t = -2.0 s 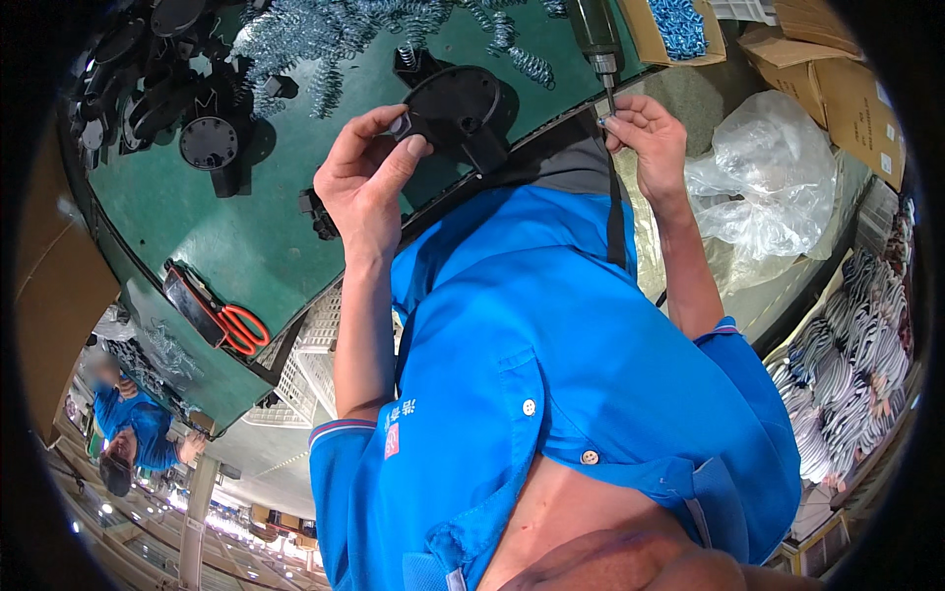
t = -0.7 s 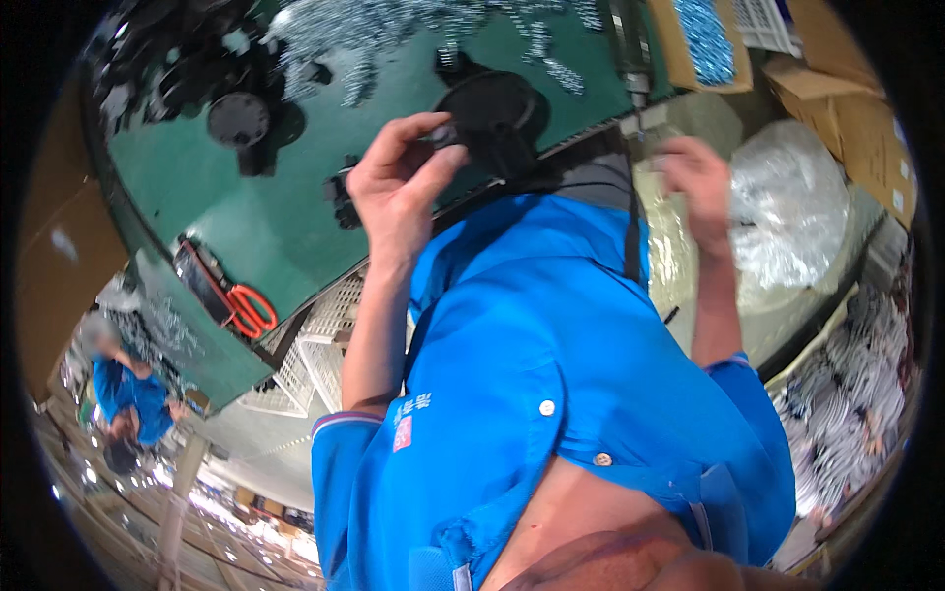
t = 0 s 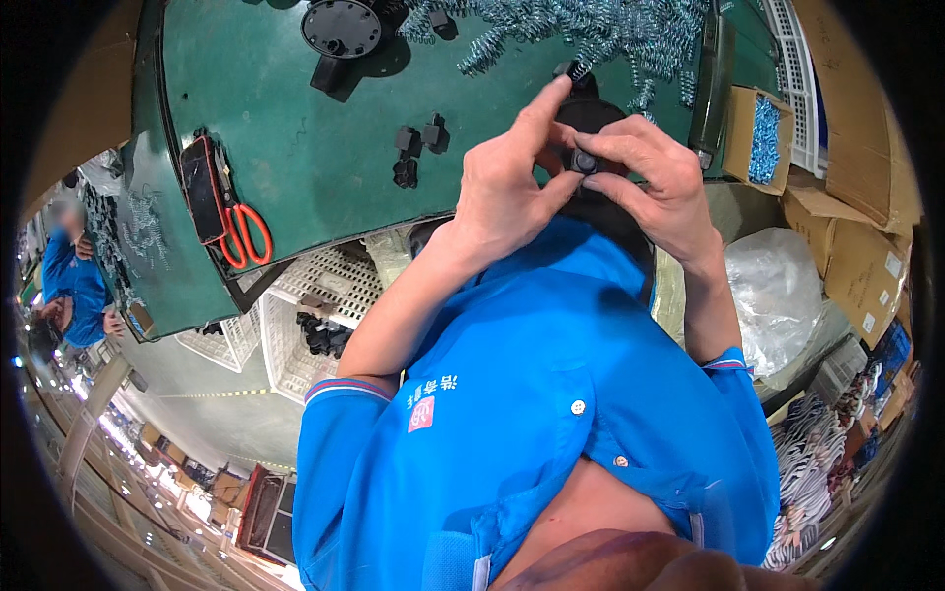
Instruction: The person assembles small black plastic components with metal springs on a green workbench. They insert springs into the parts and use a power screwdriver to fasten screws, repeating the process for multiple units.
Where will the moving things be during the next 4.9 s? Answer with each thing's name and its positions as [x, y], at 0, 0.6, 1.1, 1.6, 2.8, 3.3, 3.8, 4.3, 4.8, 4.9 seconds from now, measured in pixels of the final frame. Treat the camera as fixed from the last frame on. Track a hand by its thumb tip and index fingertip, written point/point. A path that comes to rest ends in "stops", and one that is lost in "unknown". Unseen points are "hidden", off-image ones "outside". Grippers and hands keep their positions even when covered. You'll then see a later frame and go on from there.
dark green power screwdriver: [712, 92] [712, 92] [712, 92] [712, 92] [721, 97] [710, 100] [780, 127] [769, 121] stops
round black plastic housing: [591, 118] [592, 128] [583, 153] [558, 189] [525, 129] [520, 122] [525, 117] stops
small black plastic cap: [585, 161] [599, 62] [597, 87] [603, 136] [588, 124] [591, 124] [599, 121] stops
blue metal screw: hidden hidden hidden hidden [690, 199] [684, 201] [651, 121] [625, 129] stops
left hand: [569, 176]/[565, 83] [577, 137]/[543, 85] [553, 98]/[569, 99] [563, 128]/[583, 111] [579, 143]/[591, 105] [573, 140]/[590, 107] [580, 137]/[583, 109] stops
right hand: [598, 172]/[585, 137] [598, 70]/[602, 56] [594, 97]/[604, 81] [603, 154]/[609, 130] [664, 132]/[688, 101] [712, 88]/[735, 73] [816, 139]/[827, 73] [729, 88]/[763, 51] stops

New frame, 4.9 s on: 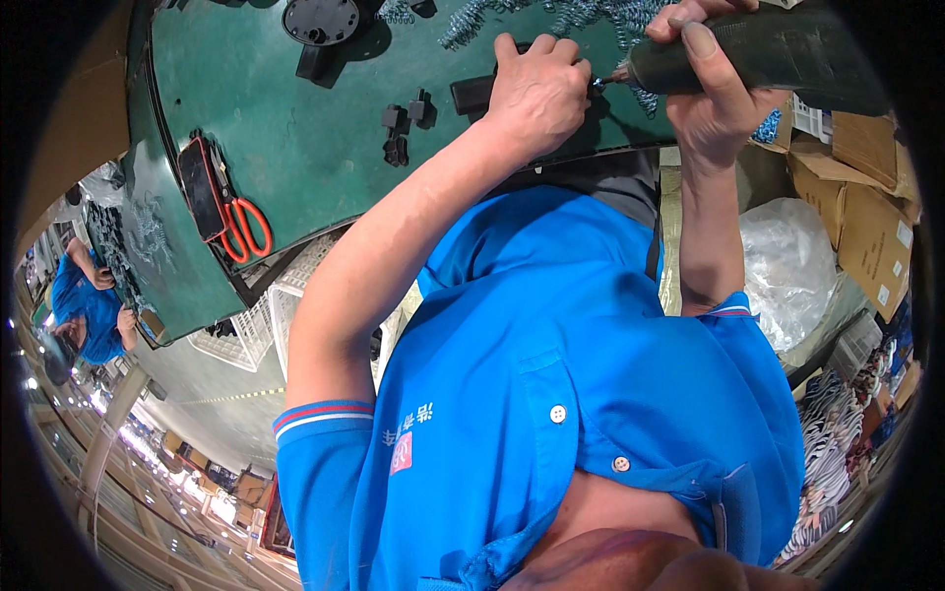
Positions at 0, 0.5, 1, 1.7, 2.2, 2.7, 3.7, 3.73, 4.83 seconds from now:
dark green power screwdriver: [750, 56] [733, 45] [785, 47] [702, 65] stops
round black plastic housing: [517, 89] [517, 89] [517, 94] [273, 302] hidden hidden hidden hidden hidden
round black plastic housing: [320, 21] [320, 21] [320, 21] [320, 21] outside [451, 38] [562, 86] stops
metal coil spring: hidden hidden hidden hidden hidden hidden [514, 31] [529, 30] [544, 53]
left hand: [578, 101]/[577, 76] [579, 98]/[574, 84] [569, 106]/[573, 74] [285, 299]/[264, 291] outside [482, 41]/[448, 35] [523, 44]/[517, 26] [533, 46]/[527, 26] [431, 11]/outside
right hand: [703, 28]/outside [616, 45]/outside [747, 21]/outside [767, 89]/[774, 88] [760, 87]/[767, 86] [776, 96]/[779, 99] [681, 182]/[672, 180] [677, 183]/[669, 181] [661, 188]/[655, 182]

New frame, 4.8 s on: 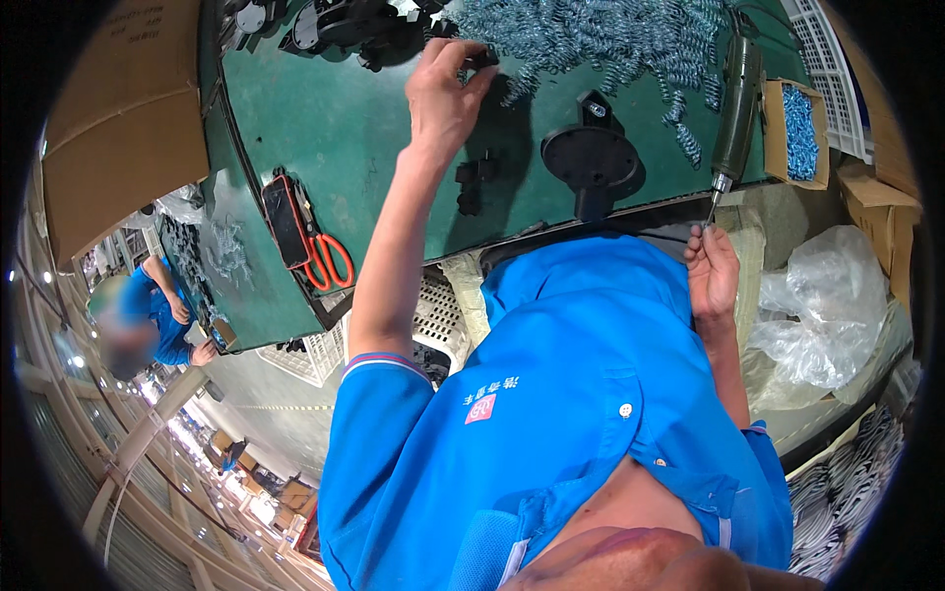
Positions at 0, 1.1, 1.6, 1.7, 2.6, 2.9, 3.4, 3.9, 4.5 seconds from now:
round black plastic housing: [588, 157] [588, 157] [587, 147] [585, 149] [573, 151] [587, 190] [606, 204] [621, 191] [620, 194]
small black plastic cap: [478, 59] [592, 106] [598, 97] [602, 96] [596, 96] [609, 122] [634, 145] stops
left hand: [491, 72]/[489, 50] [594, 113]/[582, 97] [599, 126]/[567, 88] [598, 135]/[563, 94] [577, 114]/[567, 94] [567, 135]/[599, 133] [597, 148]/[611, 136] [618, 171]/[612, 132] [618, 169]/[615, 134]
right hand: [710, 232]/[704, 226] [734, 184]/[738, 167] [606, 96]/[611, 76] [612, 98]/[617, 80] [596, 108]/[603, 89] [606, 133]/[616, 112] [632, 154]/[636, 132] [641, 162]/[632, 141] [652, 161]/[647, 141]

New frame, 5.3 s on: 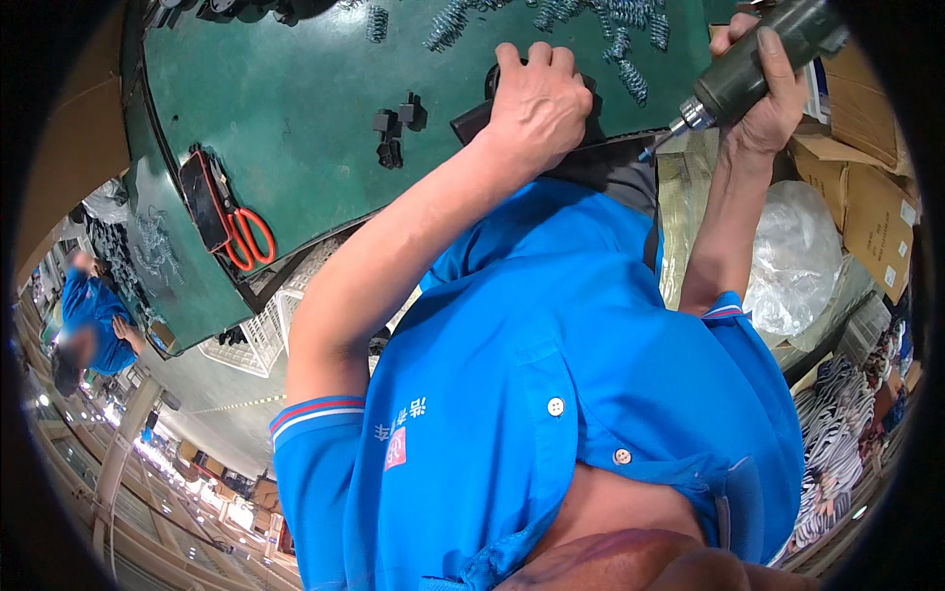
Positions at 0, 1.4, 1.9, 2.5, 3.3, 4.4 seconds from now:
dark green power screwdriver: [760, 62] [716, 26] [818, 57] [685, 46] stops
round black plastic housing: [524, 111] [511, 112] [520, 114] [379, 208] hidden hidden
round black plastic housing: hidden hidden hidden hidden outside [539, 102]
small black plastic cap: [588, 92] [580, 88] [579, 89] [390, 182] hidden hidden
blue metal screw: [645, 154] [578, 77] [581, 88] [388, 181] hidden hidden
left hand: [568, 103]/[559, 81] [568, 100]/[560, 84] [567, 106]/[561, 79] [391, 207]/[374, 189] outside [409, 5]/outside
right hand: [764, 51]/[753, 17] [622, 31]/outside [774, 57]/outside [767, 71]/[773, 65] [762, 89]/[761, 89] [668, 150]/[682, 134]

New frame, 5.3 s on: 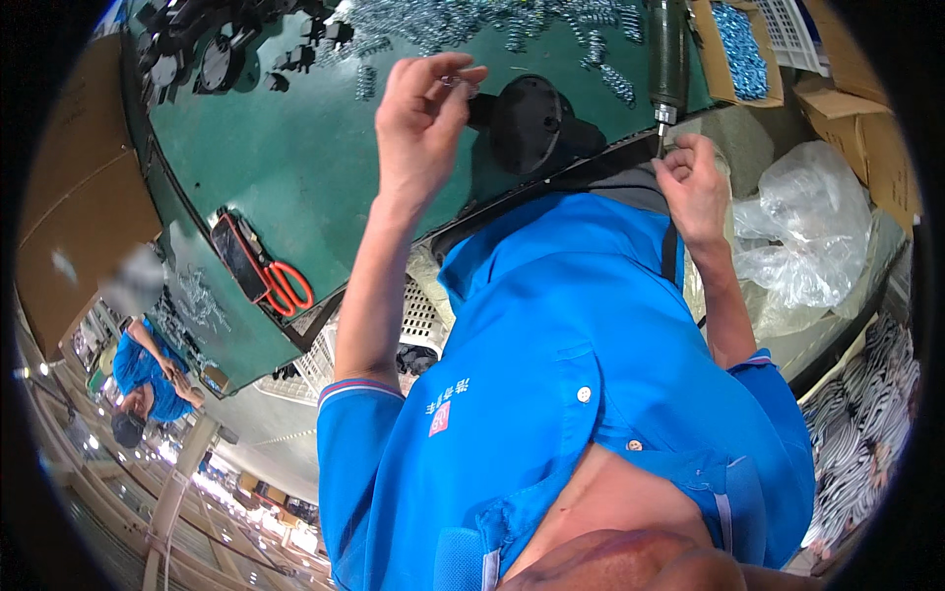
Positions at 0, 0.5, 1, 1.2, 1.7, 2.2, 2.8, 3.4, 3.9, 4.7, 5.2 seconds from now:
round black plastic housing: [526, 124] [526, 124] [526, 124] [526, 124] [526, 124] [526, 124] [522, 129] [516, 155] [520, 175] [528, 155] [541, 162]
small black plastic cap: [390, 170] [390, 170] [390, 170] [386, 165] [466, 168] [465, 83] [469, 96] [491, 105] [520, 113] [525, 113] [543, 119]
metal coil spring: [455, 83] [459, 95] [462, 106] [462, 106] [462, 106] [462, 106] [475, 101] hidden hidden hidden hidden
left hand: [464, 84]/[463, 52] [470, 108]/[469, 84] [399, 172]/[373, 163] [401, 168]/[384, 160] [482, 183]/[465, 151] [499, 155]/[454, 121] [499, 139]/[475, 114] [493, 136]/[491, 106] [500, 138]/[501, 99] [537, 132]/[517, 101] [550, 139]/[535, 101]
right hand: [655, 162]/[676, 142] [660, 158]/[676, 137] [662, 154]/[678, 136] [658, 151]/[676, 136] [573, 161]/[564, 114] [483, 89]/[481, 66] [483, 96]/[483, 77] [508, 113]/[508, 87] [534, 128]/[529, 97] [559, 116]/[536, 100] [556, 113]/[538, 100]

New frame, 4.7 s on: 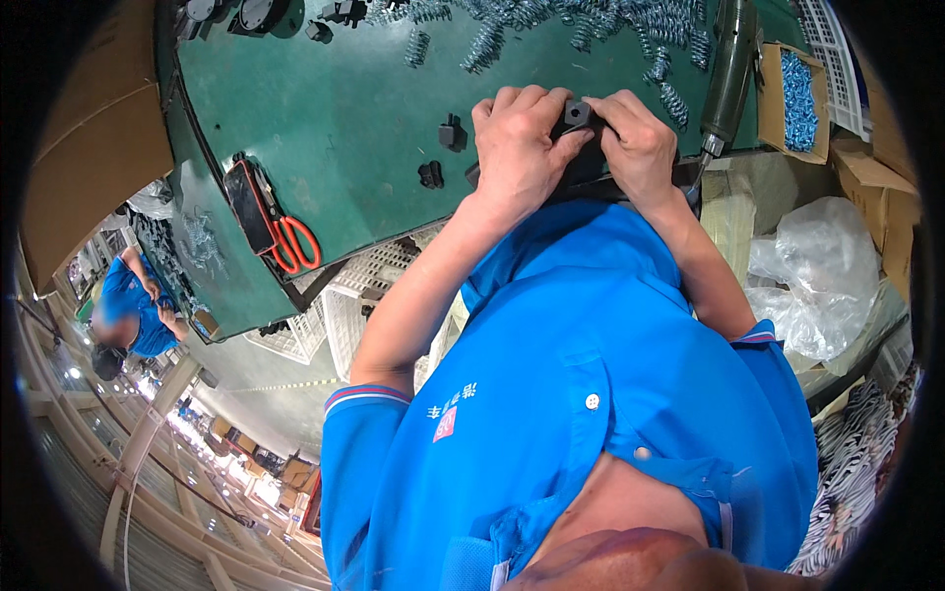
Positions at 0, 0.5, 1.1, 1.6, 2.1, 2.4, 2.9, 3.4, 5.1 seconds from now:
dark green power screwdriver: [728, 77] [728, 77] [728, 77] [728, 77] [738, 77] [791, 104] [740, 111] [709, 92] [749, 42]
round black plastic housing: [569, 155] [581, 165] [578, 165] [532, 145] [531, 135] [532, 134] [534, 135] [536, 133] [534, 150]
small black plastic cap: [577, 114] [593, 123] [582, 123] [597, 124] [601, 123] [604, 122] [603, 124] [607, 124] [587, 123]
blue metal screw: hidden hidden hidden hidden [701, 203] [651, 176] [597, 140] [587, 139] [589, 121]
left hand: [583, 135]/[569, 99] [596, 145]/[588, 103] [587, 144]/[578, 101] [587, 140]/[586, 106] [588, 139]/[584, 112] [591, 138]/[588, 110] [593, 139]/[593, 105] [596, 137]/[591, 108] [572, 146]/[558, 106]
right hand: [607, 123]/[588, 102] [605, 119]/[590, 103] [609, 130]/[595, 114] [686, 99]/[710, 72] [724, 70]/[750, 46] [793, 82]/[793, 28] [715, 82]/[719, 44] [700, 69]/[714, 25] [725, 62]/[755, 43]

